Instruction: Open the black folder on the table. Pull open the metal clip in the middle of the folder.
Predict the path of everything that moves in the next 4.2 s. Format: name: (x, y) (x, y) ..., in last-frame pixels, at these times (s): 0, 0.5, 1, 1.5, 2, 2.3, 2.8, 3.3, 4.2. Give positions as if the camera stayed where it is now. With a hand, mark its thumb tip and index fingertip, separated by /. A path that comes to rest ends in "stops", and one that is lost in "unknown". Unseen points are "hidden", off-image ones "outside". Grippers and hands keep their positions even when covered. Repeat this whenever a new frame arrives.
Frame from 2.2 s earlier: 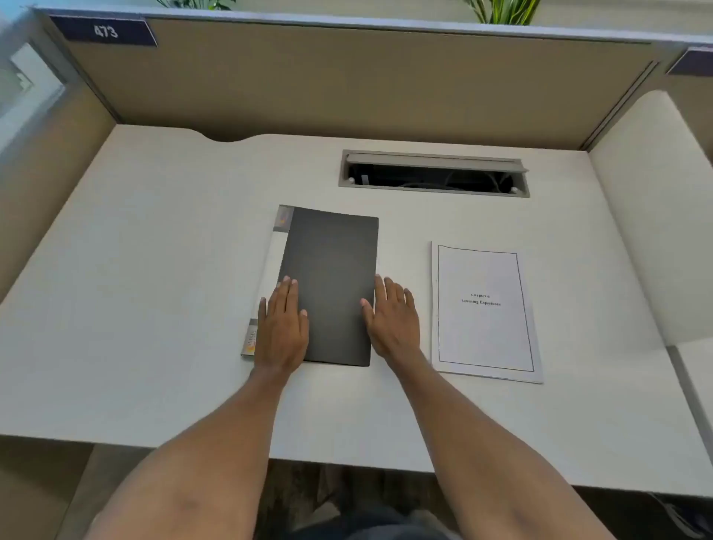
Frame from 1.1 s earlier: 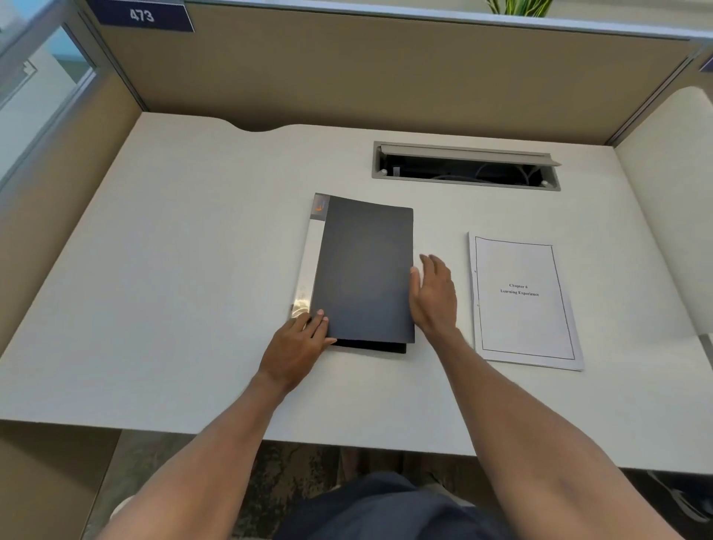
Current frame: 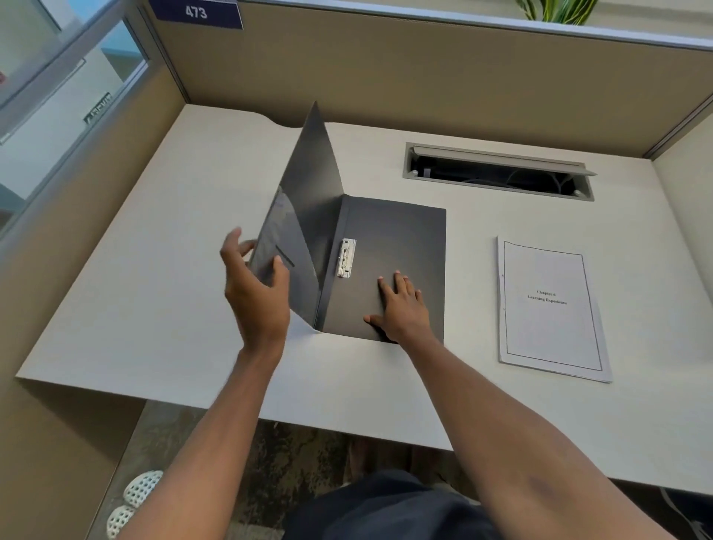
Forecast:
left hand: (278, 256)/(237, 230) (239, 282)/(209, 258) (269, 299)/(248, 273) (359, 287)/(332, 248) (360, 291)/(335, 254) (342, 287)/(335, 253) (339, 283)/(334, 252) (352, 286)/(335, 253) (363, 294)/(334, 252)
right hand: (366, 314)/(384, 275) (373, 317)/(390, 278) (373, 317)/(390, 278) (372, 318)/(389, 278) (352, 274)/(372, 255) (343, 271)/(374, 255) (344, 271)/(373, 254) (346, 256)/(358, 252) (360, 228)/(353, 228)

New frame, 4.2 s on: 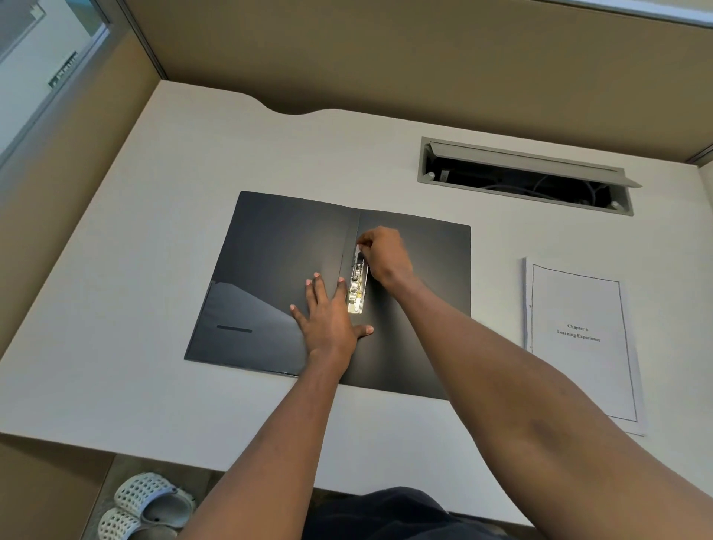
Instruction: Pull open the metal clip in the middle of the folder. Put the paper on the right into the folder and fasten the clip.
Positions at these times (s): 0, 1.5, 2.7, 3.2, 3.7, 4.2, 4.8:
white printed paper stack: (580, 338) (580, 338) (572, 343) (571, 344) (570, 344) (541, 320) (449, 305)
left hand: (371, 327)/(339, 276) (406, 314)/(383, 265) (555, 346)/(537, 339) (536, 339)/(540, 335) (527, 352)/(527, 346) (495, 333)/(491, 324) (383, 297)/(381, 282)
right hand: (370, 248)/(360, 247) (489, 308)/(512, 278) (605, 358)/(631, 347) (601, 358)/(640, 339) (606, 361)/(637, 344) (607, 328)/(607, 326) (505, 321)/(501, 319)

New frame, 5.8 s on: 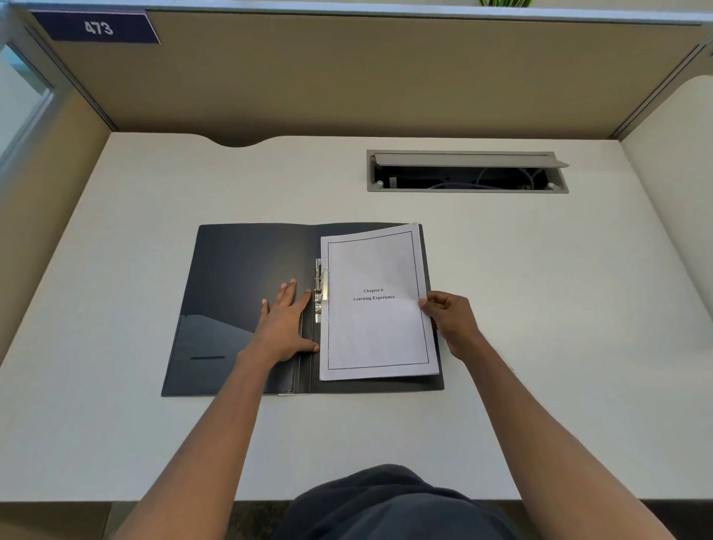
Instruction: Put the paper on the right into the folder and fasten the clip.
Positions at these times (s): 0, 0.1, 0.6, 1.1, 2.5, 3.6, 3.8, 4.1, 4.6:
left hand: (317, 346)/(304, 286) (317, 345)/(304, 286) (307, 292)/(305, 263) (310, 251)/(312, 255) (345, 241)/(354, 236) (319, 234)/(321, 232) (318, 233)/(323, 234) (307, 242)/(305, 256) (316, 263)/(313, 268)
right hand: (420, 303)/(420, 301) (419, 303)/(419, 302) (417, 301)/(429, 316) (427, 296)/(429, 299) (385, 390)/(376, 382) (415, 301)/(419, 286) (408, 305)/(420, 284) (401, 313)/(415, 292) (403, 312)/(416, 293)

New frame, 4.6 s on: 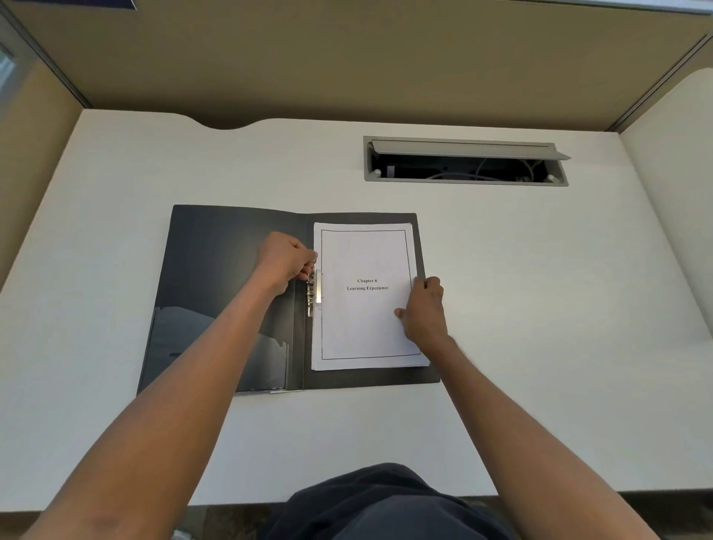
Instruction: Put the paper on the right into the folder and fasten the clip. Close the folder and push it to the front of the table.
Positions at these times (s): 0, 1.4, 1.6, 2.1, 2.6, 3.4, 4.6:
black folder: (297, 298) (297, 298) (297, 298) (297, 298) (300, 297) (318, 296) (374, 298)
left hand: (312, 258)/(309, 263) (311, 313)/(301, 316) (311, 312)/(300, 317) (270, 282)/(274, 281) (195, 276)/(165, 266) (202, 182)/(235, 214) (375, 321)/(375, 272)
right hand: (402, 308)/(415, 289) (401, 309)/(416, 290) (399, 311)/(416, 290) (341, 325)/(353, 288) (317, 353)/(326, 317) (236, 256)/(263, 217) (416, 305)/(431, 289)

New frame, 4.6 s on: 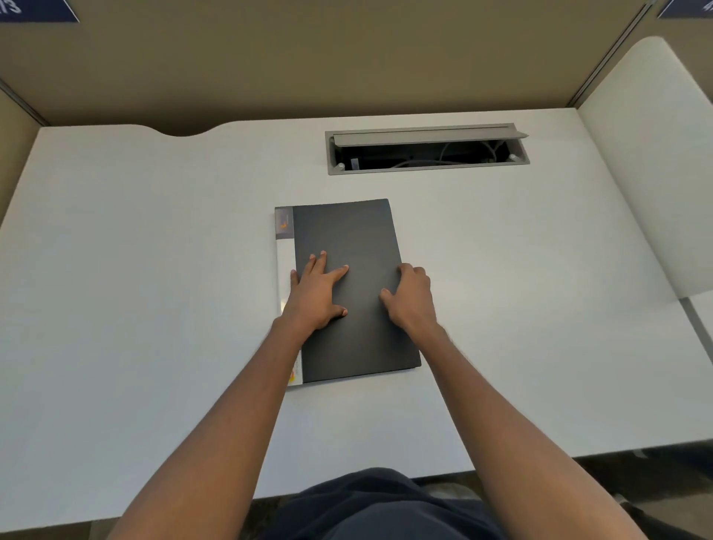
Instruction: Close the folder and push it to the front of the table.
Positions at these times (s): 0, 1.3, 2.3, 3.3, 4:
black folder: (345, 289) (341, 290) (343, 292) (273, 206) (262, 188)
left hand: (346, 311)/(343, 263) (294, 294)/(277, 280) (284, 309)/(277, 291) (216, 209)/(215, 203) (210, 194)/(205, 194)
right hand: (384, 291)/(399, 274) (363, 313)/(380, 278) (381, 300)/(408, 268) (298, 212)/(325, 189) (290, 197)/(314, 181)

